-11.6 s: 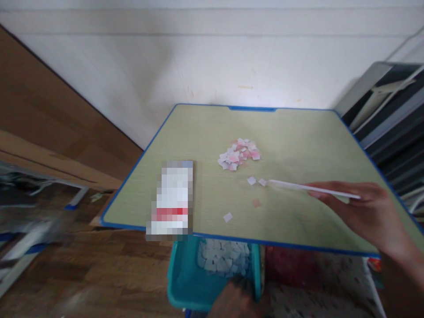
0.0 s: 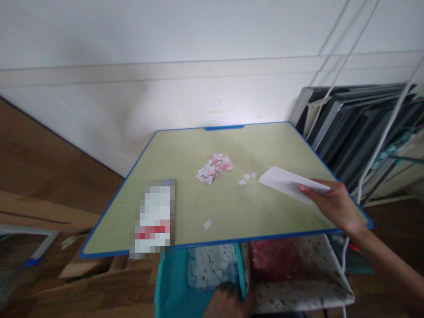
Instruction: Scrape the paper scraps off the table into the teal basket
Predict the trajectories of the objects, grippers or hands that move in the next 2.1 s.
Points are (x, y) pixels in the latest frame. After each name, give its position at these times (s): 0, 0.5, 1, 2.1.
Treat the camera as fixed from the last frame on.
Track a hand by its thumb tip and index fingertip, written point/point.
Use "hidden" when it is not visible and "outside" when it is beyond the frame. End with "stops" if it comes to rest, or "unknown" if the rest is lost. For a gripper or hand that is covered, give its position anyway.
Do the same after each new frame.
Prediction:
white plastic scraper: (293, 185) (254, 197) (230, 211) (274, 203)
right hand: (297, 188)/(295, 194) (254, 201)/(247, 198) (232, 214)/(228, 218) (276, 208)/(266, 205)

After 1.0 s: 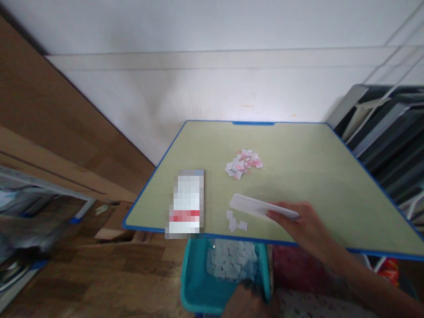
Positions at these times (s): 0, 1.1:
white plastic scraper: (262, 208) (316, 209)
right hand: (266, 212)/(259, 215) (318, 214)/(304, 209)

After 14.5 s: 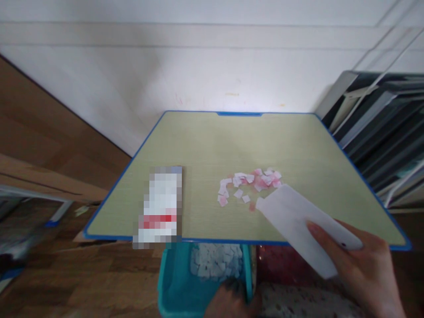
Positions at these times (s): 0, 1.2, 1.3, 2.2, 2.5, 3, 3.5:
white plastic scraper: (306, 227) (281, 225) (269, 230) (243, 231) (240, 243) (274, 221) (306, 199)
right hand: (308, 227)/(305, 236) (298, 231)/(268, 233) (287, 227)/(258, 232) (248, 233)/(234, 238) (244, 248)/(231, 255) (280, 225)/(275, 229) (312, 209)/(303, 208)

